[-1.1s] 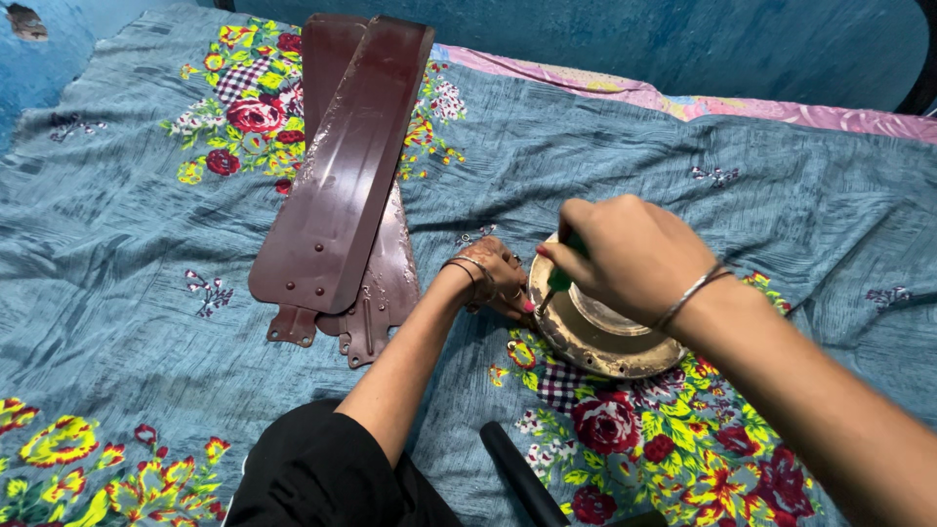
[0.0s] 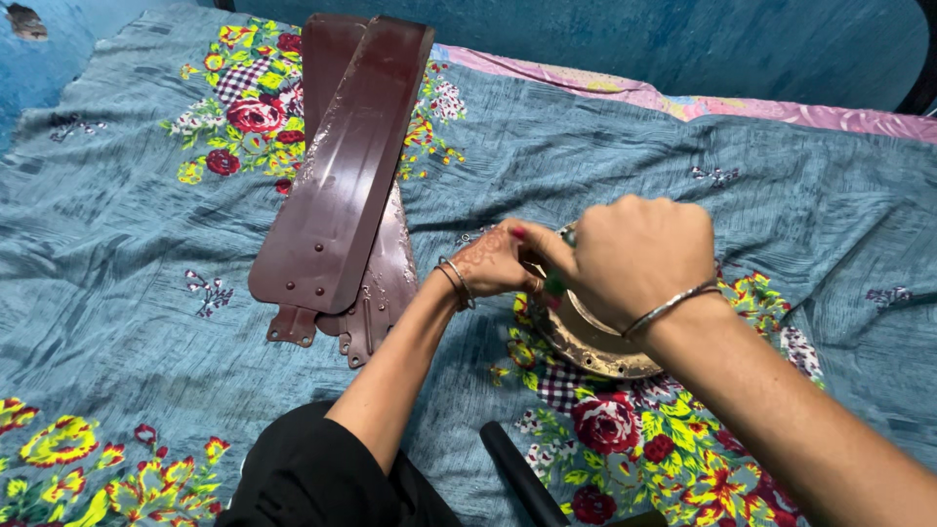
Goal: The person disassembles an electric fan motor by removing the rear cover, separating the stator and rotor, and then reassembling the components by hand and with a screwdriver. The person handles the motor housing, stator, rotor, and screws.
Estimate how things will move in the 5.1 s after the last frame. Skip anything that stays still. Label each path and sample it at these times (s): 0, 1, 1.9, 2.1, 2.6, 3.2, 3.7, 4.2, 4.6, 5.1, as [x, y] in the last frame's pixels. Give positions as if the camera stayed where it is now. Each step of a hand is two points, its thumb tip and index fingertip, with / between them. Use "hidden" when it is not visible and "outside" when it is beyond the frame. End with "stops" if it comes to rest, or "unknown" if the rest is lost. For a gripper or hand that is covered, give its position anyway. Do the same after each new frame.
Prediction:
green-handled screwdriver: [555, 281] [576, 283] [543, 285] [548, 286] [558, 308] [553, 283] [566, 254] [577, 255] [579, 243] [553, 242]
left hand: [539, 291]/[556, 269] [571, 302]/[582, 270] [552, 328]/[536, 288] [559, 341]/[540, 292] [533, 326]/[549, 292] [541, 301]/[548, 267] [556, 274]/[562, 233] [566, 265]/[595, 204] [584, 263]/[610, 191] [582, 220]/[573, 176]
right hand: [529, 238]/[605, 257] [575, 272]/[570, 235] [509, 213]/[562, 237] [540, 202]/[563, 233] [570, 321]/[548, 272] [578, 300]/[567, 248] [595, 268]/[599, 234] [599, 271]/[582, 251] [607, 270]/[595, 255] [619, 259]/[634, 195]

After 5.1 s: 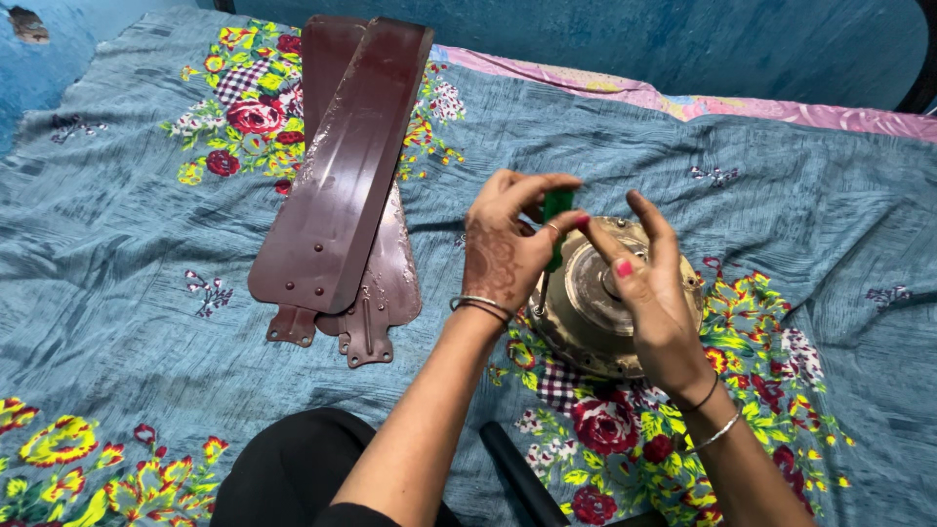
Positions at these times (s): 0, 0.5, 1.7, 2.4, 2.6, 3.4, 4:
green-handled screwdriver: [555, 242] [555, 289] [608, 257] [613, 255] [615, 253] [622, 248] [635, 243]
small metal screw: [539, 313] hidden hidden [539, 307] [538, 307] [533, 306] [473, 246]
left hand: [585, 220]/[575, 176] [551, 270]/[560, 242] [537, 313]/[538, 307] [544, 313]/[539, 298] [542, 324]/[544, 310] [542, 311]/[542, 302] [463, 248]/[471, 238]
right hand: [622, 259]/[636, 195] [673, 232]/[666, 202] [630, 250]/[663, 198] [635, 248]/[667, 198] [638, 248]/[672, 196] [645, 246]/[680, 194] [657, 242]/[698, 192]

